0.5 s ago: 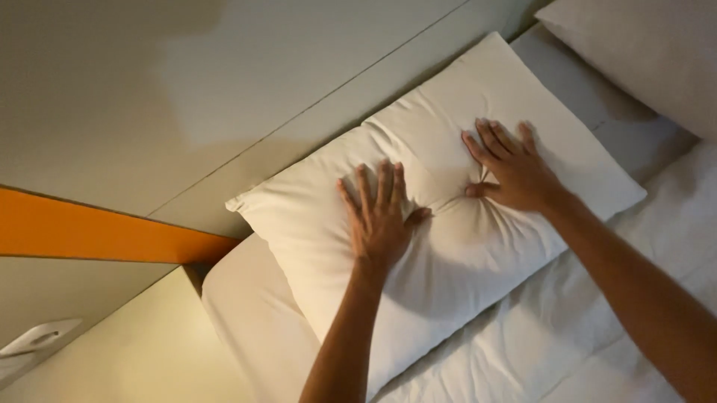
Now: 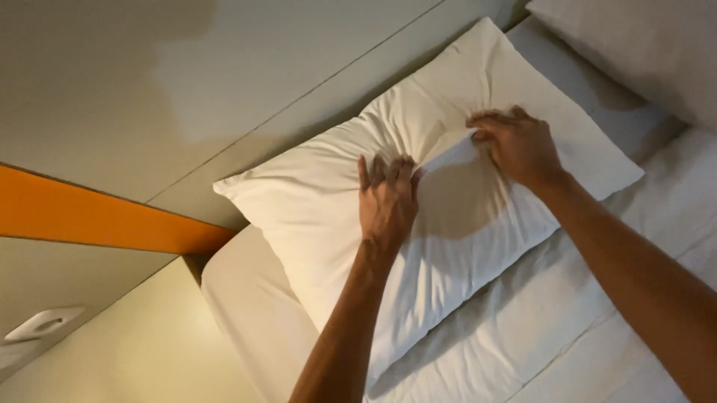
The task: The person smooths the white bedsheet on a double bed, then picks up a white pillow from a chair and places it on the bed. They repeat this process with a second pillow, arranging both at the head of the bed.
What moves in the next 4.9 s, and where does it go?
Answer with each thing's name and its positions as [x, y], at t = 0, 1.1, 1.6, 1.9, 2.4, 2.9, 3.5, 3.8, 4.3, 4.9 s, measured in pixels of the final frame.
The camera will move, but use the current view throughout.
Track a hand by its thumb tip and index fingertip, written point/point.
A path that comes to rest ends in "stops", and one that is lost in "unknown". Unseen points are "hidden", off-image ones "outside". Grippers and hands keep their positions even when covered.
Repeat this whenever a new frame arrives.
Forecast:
white pillow: [431, 190] [444, 203] [436, 219] [445, 208] [471, 218] [372, 298] stops
left hand: [417, 171]/[405, 157] [470, 238]/[466, 196] [487, 230]/[477, 204] [499, 227]/[492, 200] [475, 223]/[461, 170] [385, 208]/[371, 173] [318, 249]/[303, 212] [344, 291]/[324, 250] outside/[329, 401] outside
right hand: [481, 142]/[469, 125] [493, 219]/[501, 163] [523, 194]/[506, 174] [544, 183]/[525, 165] [483, 192]/[496, 143] [395, 227]/[417, 179] [382, 260]/[411, 221] [379, 304]/[411, 266] outside/[376, 385] outside

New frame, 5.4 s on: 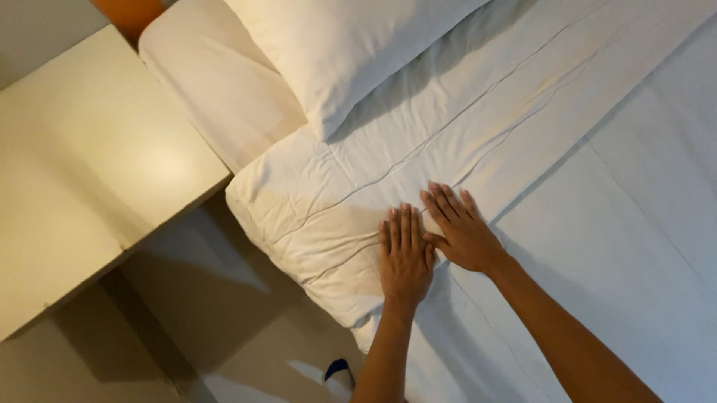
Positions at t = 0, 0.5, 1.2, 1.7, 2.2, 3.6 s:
white duvet: [527, 201] [525, 196] [500, 191] [477, 194] [451, 191] [567, 211]
left hand: [431, 242]/[412, 209] [408, 250]/[409, 216] [400, 238]/[397, 205] [324, 261]/[305, 232] [319, 263]/[293, 243] [353, 318]/[321, 292]
right hand: [425, 236]/[428, 193] [451, 229]/[423, 201] [466, 194]/[436, 160] [364, 237]/[328, 214] [330, 267]/[297, 247] [358, 319]/[352, 279]

